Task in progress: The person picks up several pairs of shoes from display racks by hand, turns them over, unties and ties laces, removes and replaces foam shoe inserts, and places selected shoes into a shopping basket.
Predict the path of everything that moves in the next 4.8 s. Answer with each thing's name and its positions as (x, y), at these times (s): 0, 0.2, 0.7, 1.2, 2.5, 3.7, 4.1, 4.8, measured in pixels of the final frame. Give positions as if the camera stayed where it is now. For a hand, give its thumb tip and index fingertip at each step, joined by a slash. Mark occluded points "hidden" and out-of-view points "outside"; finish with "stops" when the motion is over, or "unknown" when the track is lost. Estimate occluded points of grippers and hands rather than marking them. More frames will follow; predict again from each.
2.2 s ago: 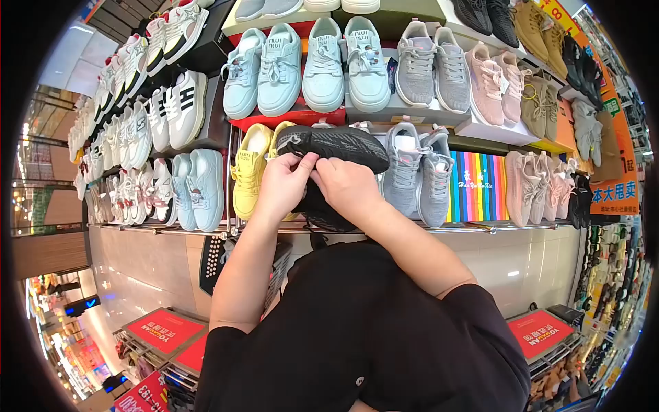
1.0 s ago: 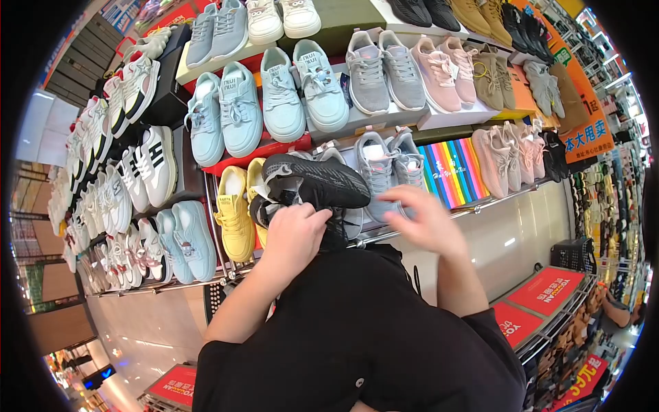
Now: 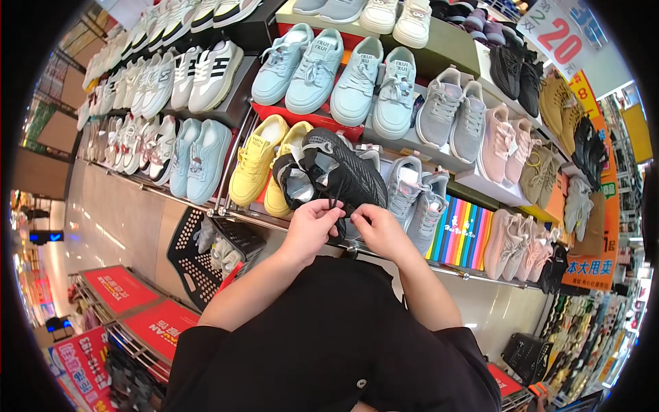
black knit sneaker: (345, 171) (340, 166) (337, 165) (334, 161) (340, 161) (351, 169) stops
left hand: (339, 209)/(343, 206) (333, 203)/(333, 202) (334, 209)/(332, 205) (331, 207)/(333, 201) (333, 201)/(330, 195) (339, 199)/(341, 200) (346, 207)/(350, 213) (350, 190)/(361, 194)
right hand: (353, 218)/(355, 221) (355, 200)/(357, 201) (343, 194)/(345, 198) (336, 194)/(335, 189) (340, 191)/(341, 186) (346, 206)/(352, 200) (353, 206)/(358, 202) (359, 202)/(357, 206)

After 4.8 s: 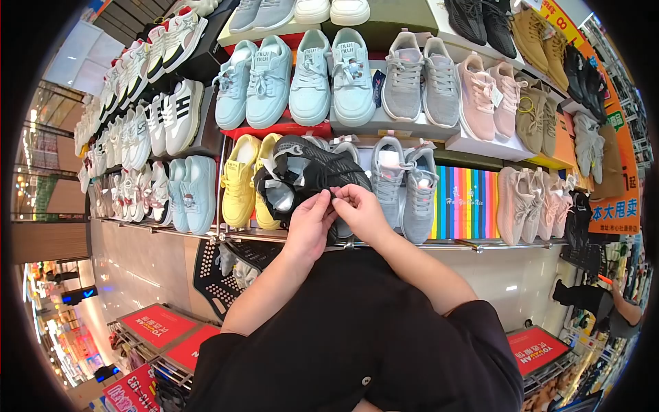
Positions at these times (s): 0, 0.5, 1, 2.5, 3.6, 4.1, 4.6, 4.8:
black knit sneaker: (280, 196) (280, 196) (280, 196) (280, 196) (280, 196) (280, 196) (288, 208) (285, 209)
left hand: (323, 191)/(335, 192) (328, 199)/(337, 195) (320, 192)/(331, 190) (319, 192)/(330, 191) (317, 186)/(331, 185) (307, 238)/(314, 235) (295, 229)/(285, 225) (293, 233)/(290, 233)
right hand: (335, 201)/(335, 204) (334, 198)/(334, 201) (341, 204)/(340, 198) (338, 208)/(343, 208) (350, 204)/(353, 206) (380, 201)/(379, 203) (319, 209)/(328, 189) (338, 196)/(344, 185)

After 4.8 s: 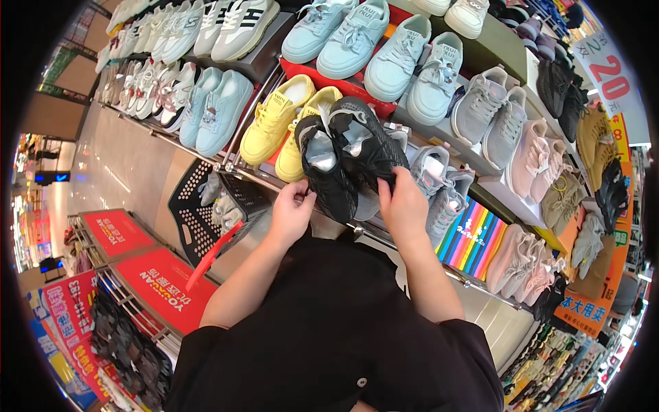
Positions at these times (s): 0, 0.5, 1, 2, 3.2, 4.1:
black knit sneaker: (325, 169) (304, 166) (303, 167) (303, 175) (317, 179) (306, 177)
left hand: (315, 195)/(310, 194) (315, 247)/(315, 251) (332, 231)/(345, 234) (316, 217)/(322, 217) (322, 205)/(326, 204) (313, 210)/(314, 201)
right hand: (382, 181)/(393, 174) (342, 192)/(350, 188) (342, 290)/(335, 297) (338, 216)/(335, 217) (330, 204)/(336, 208) (316, 198)/(313, 192)

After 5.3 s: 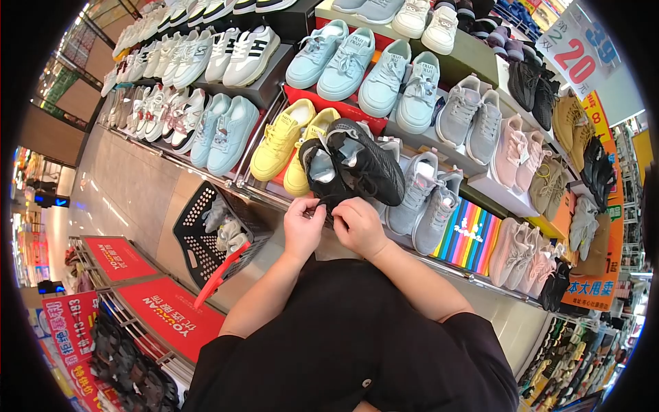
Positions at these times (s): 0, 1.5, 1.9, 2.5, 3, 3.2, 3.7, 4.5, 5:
left hand: (323, 207)/(320, 204) (329, 202)/(328, 205) (333, 196)/(341, 200) (332, 198)/(341, 200) (338, 197)/(348, 200) (335, 194)/(342, 194) (337, 197)/(342, 195) (334, 203)/(337, 205) (321, 194)/(317, 173)
right hand: (338, 214)/(338, 212) (339, 209)/(342, 207) (342, 216)/(344, 213) (338, 209)/(345, 205) (344, 215)/(348, 212) (352, 216)/(356, 215) (356, 215)/(359, 217) (356, 218)/(357, 218) (404, 209)/(414, 189)

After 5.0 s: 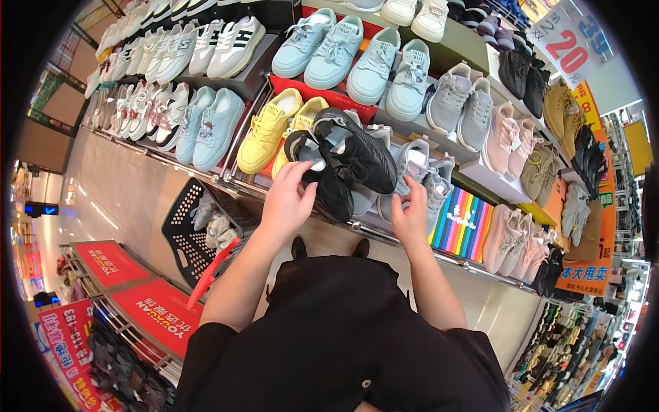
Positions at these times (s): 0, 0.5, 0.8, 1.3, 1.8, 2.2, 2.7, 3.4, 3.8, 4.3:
black knit sneaker: (356, 150) (356, 150) (356, 150) (356, 150) (356, 150) (356, 150) (356, 150) (357, 152) (361, 154) (242, 256)
black knit sneaker: (321, 177) (321, 177) (316, 170) (316, 171) (316, 171) (314, 169) (318, 175) (336, 189) (336, 190) (245, 289)
left hand: (311, 185)/(307, 163) (305, 189)/(298, 185) (323, 196)/(323, 196) (325, 198)/(330, 202) (325, 192)/(331, 194) (326, 190)/(332, 193) (322, 199)/(320, 201) (353, 163)/(343, 143) (361, 165)/(340, 167) (270, 293)/(267, 286)
right hand: (396, 197)/(406, 177) (354, 208)/(361, 194) (328, 204)/(333, 197) (328, 208)/(328, 212) (331, 211)/(331, 219) (331, 206)/(336, 211) (344, 208)/(349, 220) (382, 184)/(397, 168) (389, 194)/(396, 180) (269, 273)/(240, 260)

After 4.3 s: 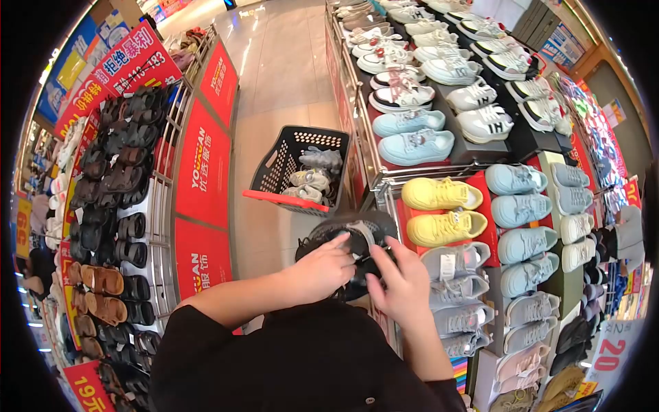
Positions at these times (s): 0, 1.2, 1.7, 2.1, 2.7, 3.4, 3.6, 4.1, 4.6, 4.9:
black knit sneaker: (358, 239) (323, 236) (326, 240) (315, 219) (285, 152) (280, 143) stops
black knit sneaker: (317, 250) (336, 224) (345, 234) (343, 215) (306, 135) (294, 158) stops
black shopping basket with red handle: (303, 170) (303, 170) (303, 170) (303, 170) (301, 172) (309, 173) (307, 171) (305, 173) (300, 151) (297, 134)
left hand: (341, 280)/(347, 274) (330, 236)/(335, 226) (328, 245)/(336, 237) (319, 236)/(334, 221) (286, 192)/(279, 198) (289, 194)/(283, 199) (290, 193)/(282, 197) (295, 199)/(297, 195) (301, 157)/(303, 153) (301, 131)/(301, 128)
right hand: (373, 275)/(379, 249) (356, 246)/(358, 249) (358, 259)/(362, 265) (363, 243)/(366, 245) (313, 157)/(320, 160) (288, 183)/(291, 186) (293, 199)/(297, 200) (298, 200)/(305, 198) (306, 159)/(310, 156) (304, 131)/(308, 129)

